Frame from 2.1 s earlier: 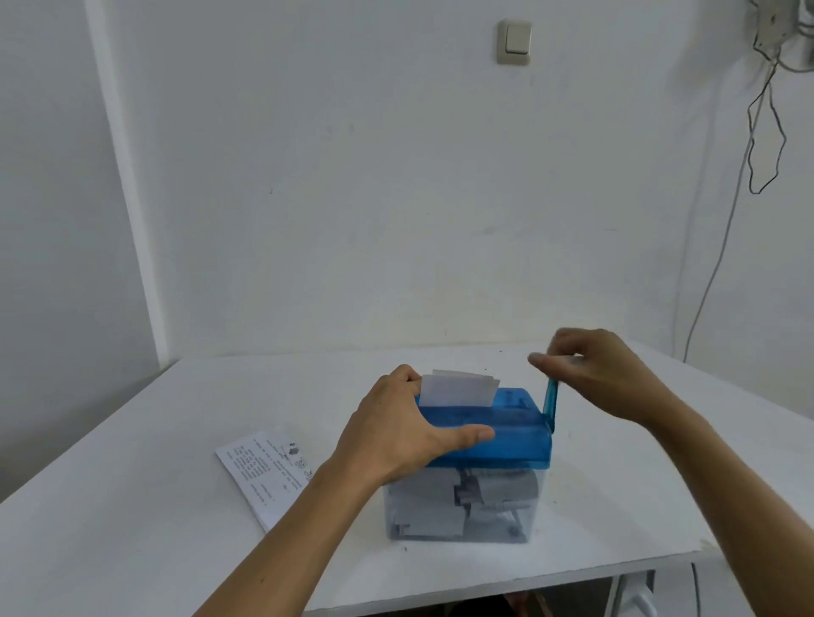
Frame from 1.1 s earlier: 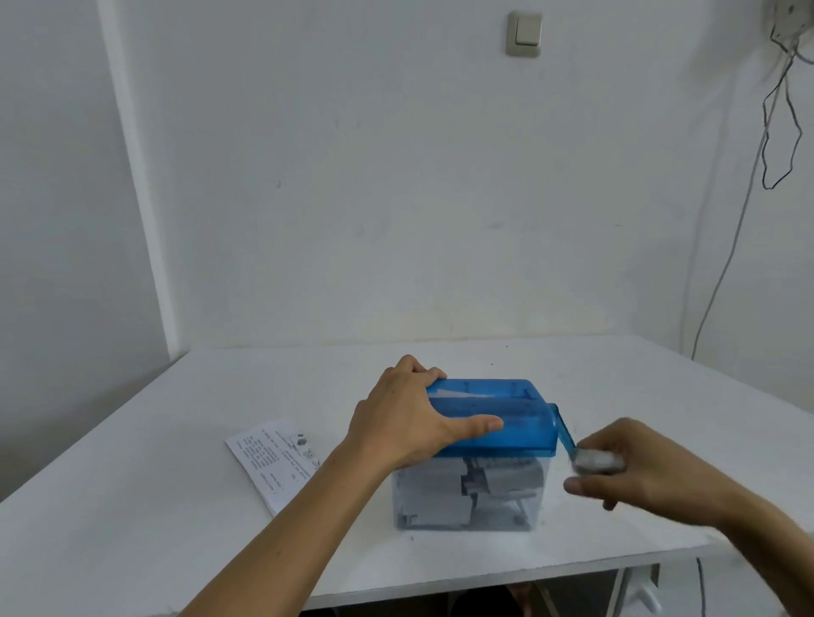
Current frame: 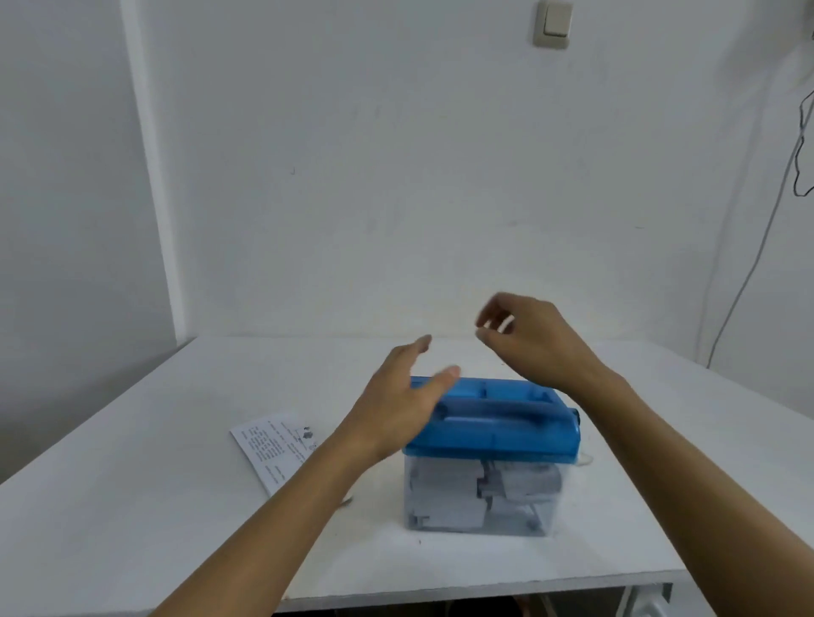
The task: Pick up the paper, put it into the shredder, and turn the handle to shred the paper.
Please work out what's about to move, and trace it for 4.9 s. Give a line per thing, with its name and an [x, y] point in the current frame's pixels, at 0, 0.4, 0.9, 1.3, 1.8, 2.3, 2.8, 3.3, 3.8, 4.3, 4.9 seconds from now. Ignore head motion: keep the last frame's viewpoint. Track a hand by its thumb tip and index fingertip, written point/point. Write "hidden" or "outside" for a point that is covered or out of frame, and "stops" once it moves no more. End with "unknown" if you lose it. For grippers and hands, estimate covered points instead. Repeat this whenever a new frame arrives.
paper strip with printed text: [277, 454] [277, 454] [289, 447] [290, 431] [301, 418] [325, 411] [301, 404] [379, 318] [468, 359] [466, 364] [472, 366]
left hand: [458, 364]/[434, 329] [271, 395]/[282, 369] [241, 448]/[246, 425] [248, 421]/[242, 428] [288, 438]/[288, 458] [277, 442]/[247, 434] [290, 430]/[310, 422] [364, 314]/[395, 318] [451, 372]/[449, 354] [452, 381]/[445, 370] [460, 378]/[453, 368]
right hand: [476, 327]/[476, 326] [310, 412]/[302, 405] [285, 478]/[320, 447] [317, 431]/[316, 438] [321, 432]/[326, 422] [342, 424]/[343, 420] [316, 428]/[324, 392] [400, 334]/[436, 256] [470, 378]/[469, 329] [473, 388]/[467, 328] [477, 386]/[472, 328]

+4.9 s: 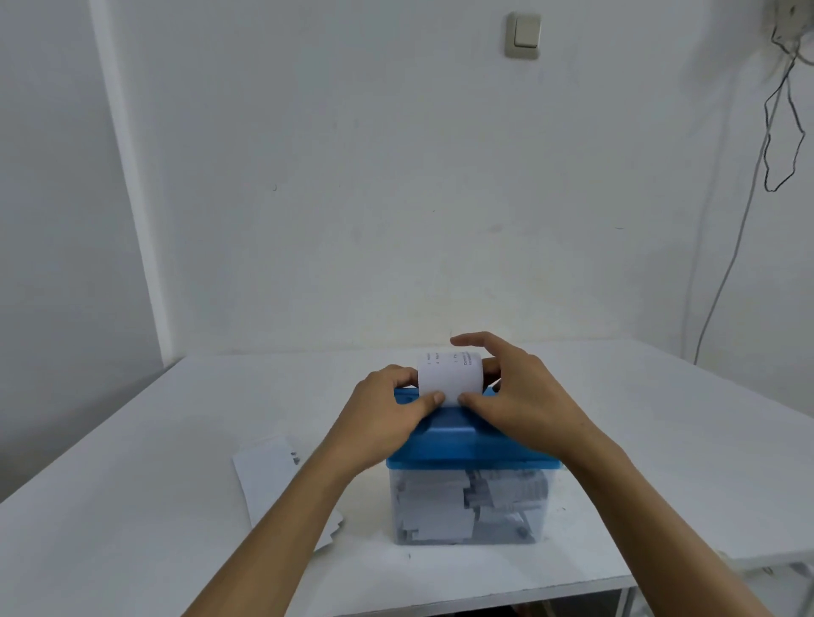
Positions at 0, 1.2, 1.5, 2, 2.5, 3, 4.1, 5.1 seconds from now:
blue shredder crank with white grip: hidden [566, 440] [574, 425] [562, 428] [591, 455] hidden [543, 395] [585, 407]
paper strip with printed text: [450, 377] [452, 384] [454, 384] [451, 377] [452, 356] [449, 364] [448, 382] [458, 398]
left hand: [442, 388]/[435, 379] [438, 392]/[440, 380] [496, 415]/[451, 391] [506, 424]/[447, 378] [502, 421]/[452, 372] [500, 422]/[449, 372] [497, 420]/[442, 373] [499, 423]/[449, 385]
right hand: [460, 395]/[451, 338] [534, 431]/[548, 376] [498, 367]/[558, 420] [505, 399]/[518, 422] [559, 461]/[614, 494] [510, 386]/[536, 417] [510, 350]/[535, 380] [568, 403]/[587, 423]

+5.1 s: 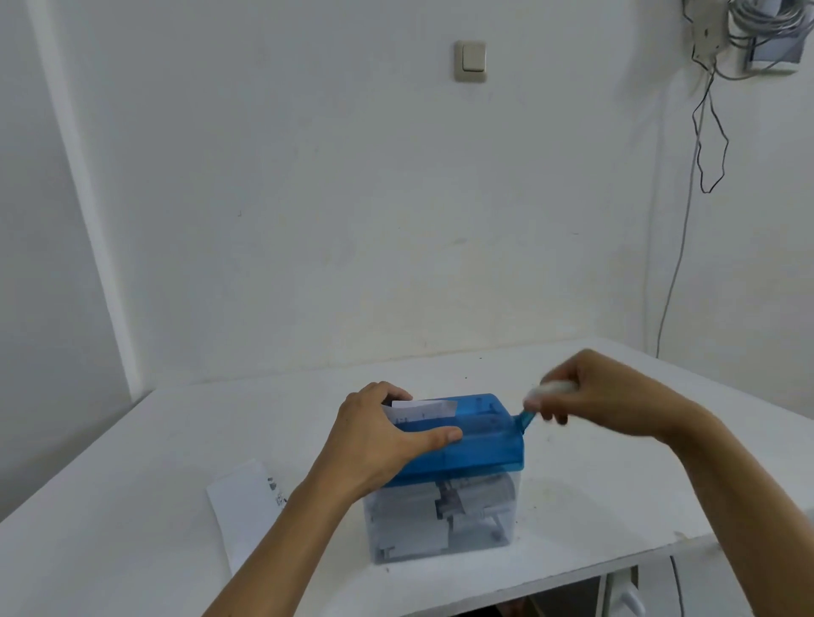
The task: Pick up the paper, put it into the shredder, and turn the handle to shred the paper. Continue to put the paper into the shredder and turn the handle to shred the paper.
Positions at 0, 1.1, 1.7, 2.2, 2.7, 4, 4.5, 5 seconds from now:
blue shredder crank with white grip: [530, 408] [538, 436] [486, 385] stops
blank white paper strip: [246, 510] [246, 510] [246, 510] [246, 510] [242, 510] [295, 371] [401, 366] [404, 391]
left hand: [460, 431]/[415, 397] [458, 423]/[410, 393] [448, 400]/[411, 388] [232, 410]/[240, 406] [209, 521]/[220, 484] [296, 371]/[325, 383] [401, 358]/[399, 359] [396, 394]/[388, 392]
right hand: [523, 406]/[542, 423] [528, 413]/[548, 471] [456, 330]/[469, 342] [277, 374]/[284, 367] [226, 545]/[289, 503] [310, 359]/[306, 378] [417, 362]/[421, 377] [418, 395]/[430, 406]

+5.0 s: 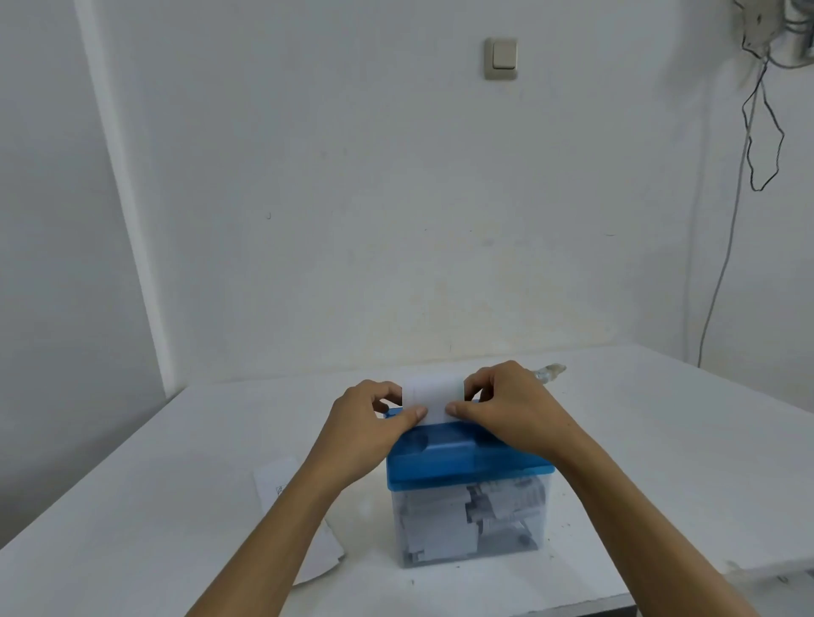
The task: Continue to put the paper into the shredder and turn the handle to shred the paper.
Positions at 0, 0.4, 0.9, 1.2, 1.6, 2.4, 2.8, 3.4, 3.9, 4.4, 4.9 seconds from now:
blue shredder crank with white grip: [544, 374] [544, 374] [549, 422] [555, 477] [560, 421] [564, 489] [567, 414] [559, 489] [565, 408] [555, 430] [574, 487]
blank white paper strip: [432, 397] [432, 402] [434, 404] [434, 401] [438, 404] [441, 390] [445, 379] [452, 386] [452, 398] [452, 404] [454, 413]
left hand: [423, 399]/[415, 397] [424, 400]/[421, 398] [420, 404]/[416, 402] [458, 407]/[430, 406] [480, 420]/[434, 415] [488, 432]/[436, 411] [492, 441]/[439, 414] [487, 424]/[435, 410] [487, 434]/[431, 406] [486, 439]/[430, 408] [485, 433]/[441, 408]
right hand: [446, 401]/[458, 413] [505, 356]/[504, 354] [520, 420]/[513, 401] [515, 431]/[535, 426] [530, 433]/[543, 393] [558, 437]/[560, 455] [536, 400]/[566, 391] [551, 461]/[562, 495] [555, 416]/[563, 405] [524, 415]/[531, 430] [571, 525]/[587, 526]

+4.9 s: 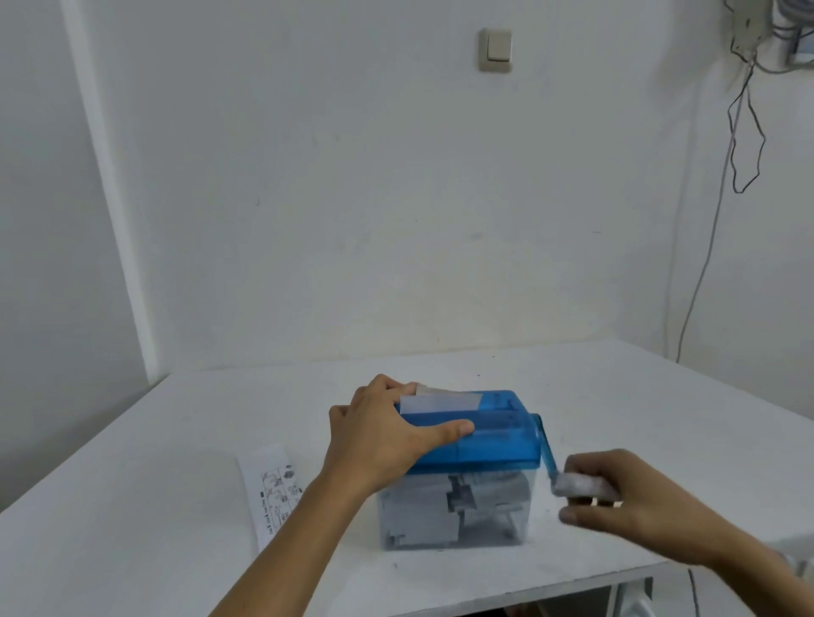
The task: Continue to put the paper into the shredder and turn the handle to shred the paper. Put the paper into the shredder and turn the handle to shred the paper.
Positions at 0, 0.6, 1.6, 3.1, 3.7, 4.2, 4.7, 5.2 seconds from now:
blue shredder crank with white grip: [555, 472] [531, 378] [538, 478] stops
paper strip with printed diagrams: [273, 495] [273, 495] [273, 495] [273, 486] [271, 463] [272, 464] [276, 436] [292, 459]
left hand: [470, 421]/[427, 396] [473, 424]/[432, 387] [387, 384]/[387, 368] [239, 496]/[239, 478] [252, 478]/[255, 485] [251, 469]/[265, 489] [258, 441]/[264, 453] [242, 475]/[222, 487]
right hand: [551, 509]/[566, 511] [521, 357]/[528, 365] [451, 366]/[452, 365] [290, 492]/[298, 481] [304, 471]/[304, 469] [298, 469]/[294, 458] [277, 438]/[272, 435] [304, 443]/[296, 427]

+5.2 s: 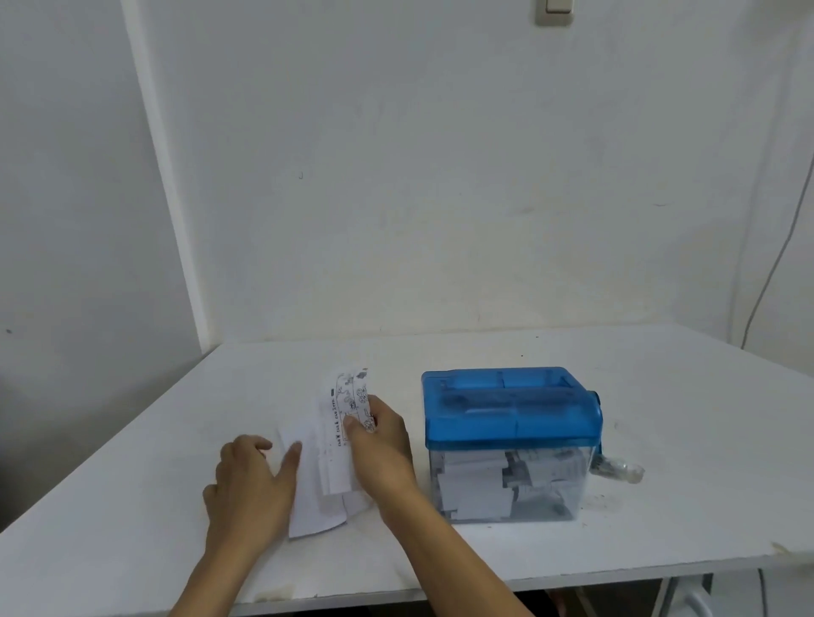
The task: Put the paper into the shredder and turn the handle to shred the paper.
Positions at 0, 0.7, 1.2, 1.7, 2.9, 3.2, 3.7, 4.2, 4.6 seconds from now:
blue shredder crank with white grip: [599, 462] [599, 462] [599, 462] [599, 462] [606, 432] [602, 450] [599, 401] [590, 377] [594, 443]
paper strip with printed diagrams: [343, 429] [407, 302] [469, 316] [476, 351] [477, 361] [474, 362] [477, 367] [478, 368] [470, 360]
left hand: [295, 441]/[276, 451] [381, 304]/[396, 308] [456, 310]/[459, 290] [457, 353]/[463, 339] [469, 365]/[463, 345] [469, 366]/[458, 343] [492, 373]/[479, 354] [524, 394]/[486, 355] [533, 403]/[489, 352]
right hand: [354, 414]/[346, 398] [425, 318]/[410, 293] [485, 324]/[477, 313] [482, 361]/[493, 368] [591, 439]/[595, 378] [583, 433]/[590, 366] [573, 385]/[565, 370] [550, 280]/[583, 323] [583, 392]/[577, 425]

